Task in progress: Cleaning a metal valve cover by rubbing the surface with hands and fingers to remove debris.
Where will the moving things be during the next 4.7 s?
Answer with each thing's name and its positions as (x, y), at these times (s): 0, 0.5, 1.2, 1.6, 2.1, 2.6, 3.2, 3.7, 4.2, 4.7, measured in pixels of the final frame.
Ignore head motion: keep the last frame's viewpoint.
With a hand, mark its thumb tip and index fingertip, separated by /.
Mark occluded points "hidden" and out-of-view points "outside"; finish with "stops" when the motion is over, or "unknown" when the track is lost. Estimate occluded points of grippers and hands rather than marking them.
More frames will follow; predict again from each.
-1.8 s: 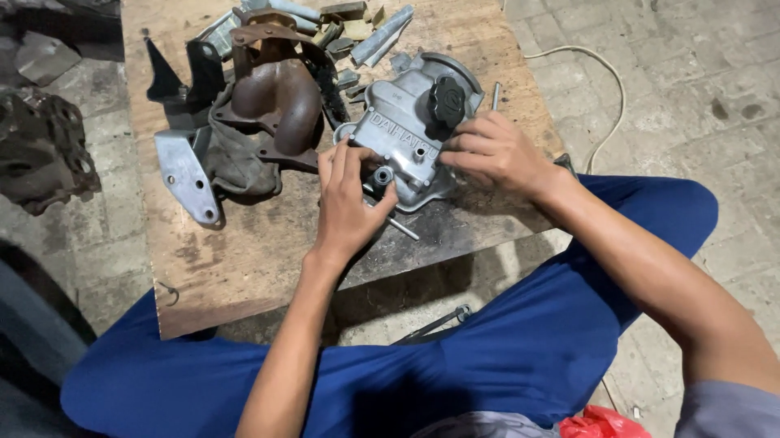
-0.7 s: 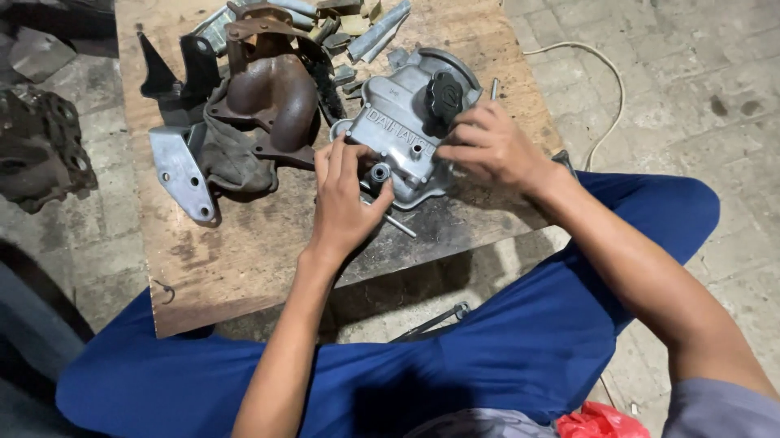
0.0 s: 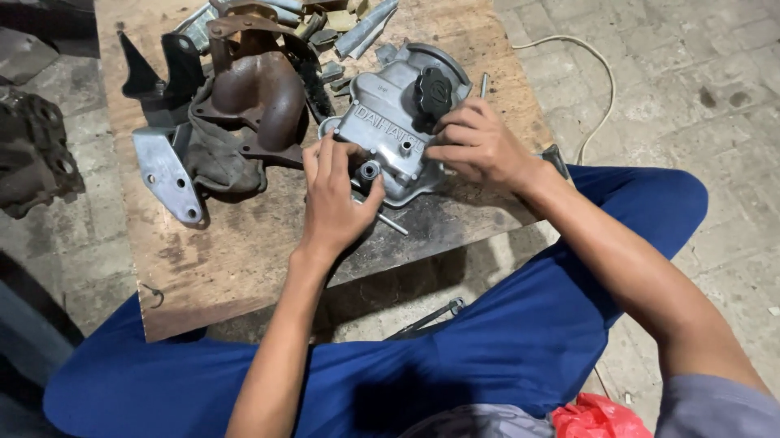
right hand: (436, 155)/(428, 153) (451, 128)/(447, 126) (440, 159)/(431, 155) (440, 150)/(430, 147) (438, 172)/(421, 165) (444, 158)/(429, 154) (443, 150)/(428, 146) (465, 110)/(460, 106) (439, 158)/(431, 158) (439, 165)/(430, 166)

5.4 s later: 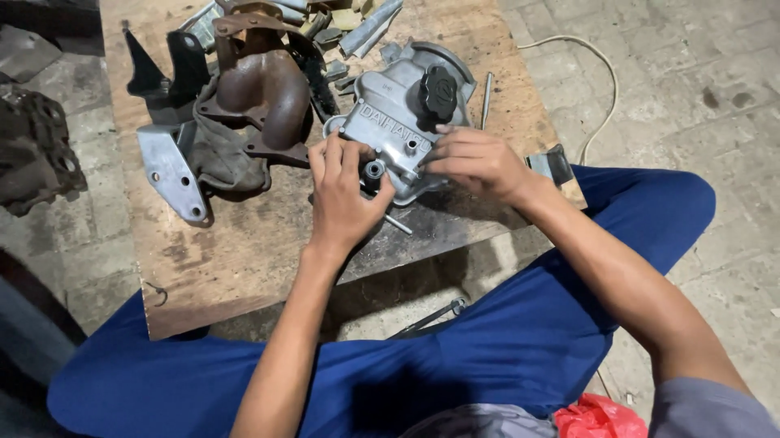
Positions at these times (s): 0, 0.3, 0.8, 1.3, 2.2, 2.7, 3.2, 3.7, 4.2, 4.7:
small folded gray sandpaper piece: hidden hidden (475, 98) (456, 142) (455, 144) hidden hidden hidden (470, 116) (472, 143)
left hand: (386, 177)/(369, 159) (386, 178)/(369, 158) (389, 169)/(360, 140) (405, 177)/(362, 116) (392, 178)/(352, 116) (394, 178)/(365, 133) stops
right hand: (438, 170)/(428, 170) (442, 167)/(428, 167) (491, 112)/(475, 95) (466, 149)/(460, 141) (461, 150)/(455, 141) (452, 149)/(448, 145) (448, 159)/(438, 151) (450, 150)/(440, 146) (477, 113)/(473, 97) (480, 138)/(472, 132)

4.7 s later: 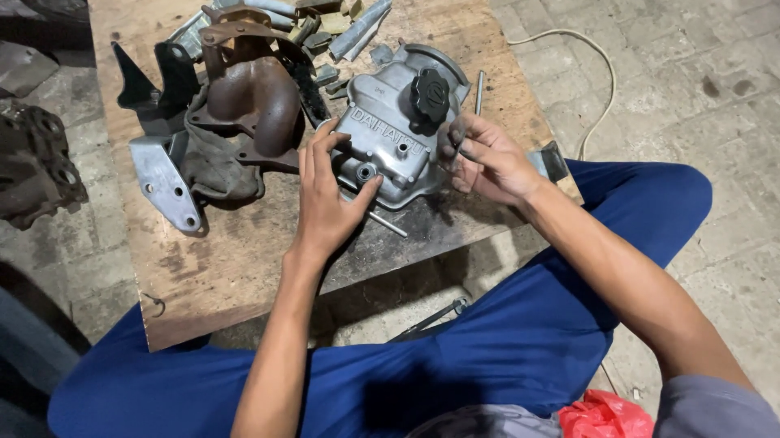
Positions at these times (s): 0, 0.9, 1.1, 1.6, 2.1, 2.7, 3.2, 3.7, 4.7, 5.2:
small folded gray sandpaper piece: (455, 142) (428, 147) hidden hidden hidden hidden hidden hidden hidden (416, 158)
right hand: (462, 137)/(454, 132) (433, 144)/(429, 145) (432, 156)/(423, 154) (424, 170)/(416, 166) (435, 156)/(424, 152) (421, 165)/(413, 163) (450, 133)/(443, 129) (423, 168)/(417, 163) (421, 174)/(416, 169) (425, 159)/(422, 156)

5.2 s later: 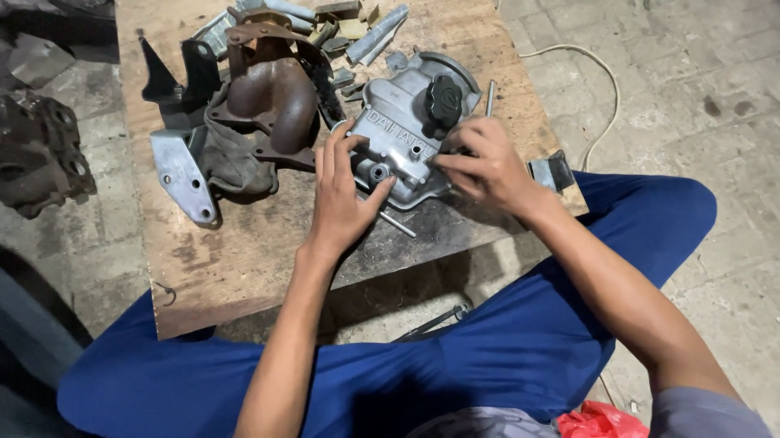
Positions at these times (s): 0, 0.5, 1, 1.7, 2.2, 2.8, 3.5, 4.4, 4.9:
small folded gray sandpaper piece: (431, 161) (411, 168) (441, 155) (442, 159) (434, 155) (432, 160) (434, 160) (445, 152) (433, 165)
right hand: (441, 162)/(437, 159) (424, 176)/(418, 172) (447, 156)/(444, 157) (450, 163)/(444, 144) (435, 159)/(434, 148) (434, 162)/(438, 154) (434, 161)/(442, 154) (451, 157)/(444, 148) (440, 165)/(442, 161)

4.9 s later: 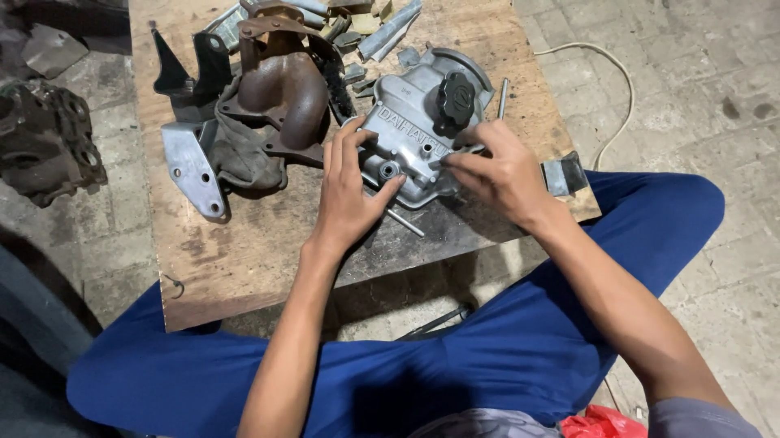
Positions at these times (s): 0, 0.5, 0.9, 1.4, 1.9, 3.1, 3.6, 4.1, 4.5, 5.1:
small folded gray sandpaper piece: (441, 162) (432, 168) (431, 166) (431, 165) (429, 170) (435, 158) (434, 157) (458, 160) (438, 157) (437, 167)
right hand: (449, 162)/(451, 158) (449, 173)/(439, 171) (443, 172)/(435, 168) (450, 175)/(432, 169) (439, 190)/(431, 176) (450, 173)/(441, 161) (443, 176)/(435, 164) (462, 165)/(463, 156) (453, 170)/(445, 167) (461, 177)/(442, 170)

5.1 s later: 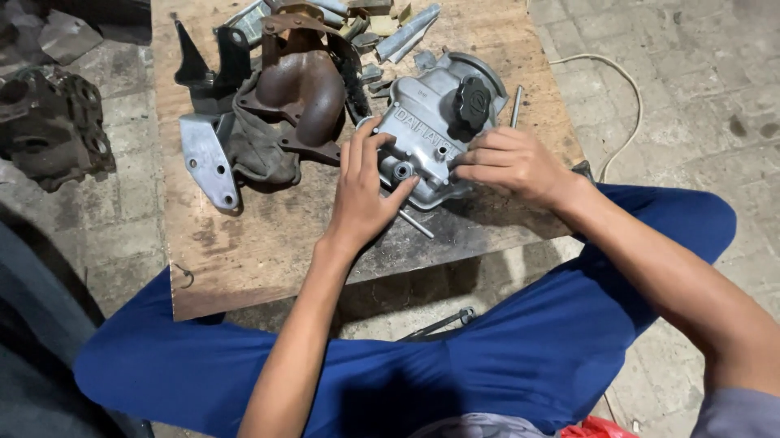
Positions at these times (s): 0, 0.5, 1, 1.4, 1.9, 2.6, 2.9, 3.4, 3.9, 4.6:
small folded gray sandpaper piece: (453, 167) (449, 162) (452, 159) (454, 164) (454, 153) (454, 152) (455, 159) (454, 150) (451, 161) (495, 110)
right hand: (477, 177)/(458, 171) (467, 178)/(457, 169) (463, 172)/(459, 165) (462, 176)/(454, 168) (476, 173)/(450, 161) (471, 168)/(451, 160) (477, 177)/(456, 167) (464, 171)/(450, 159) (479, 181)/(453, 167) (505, 122)/(497, 110)

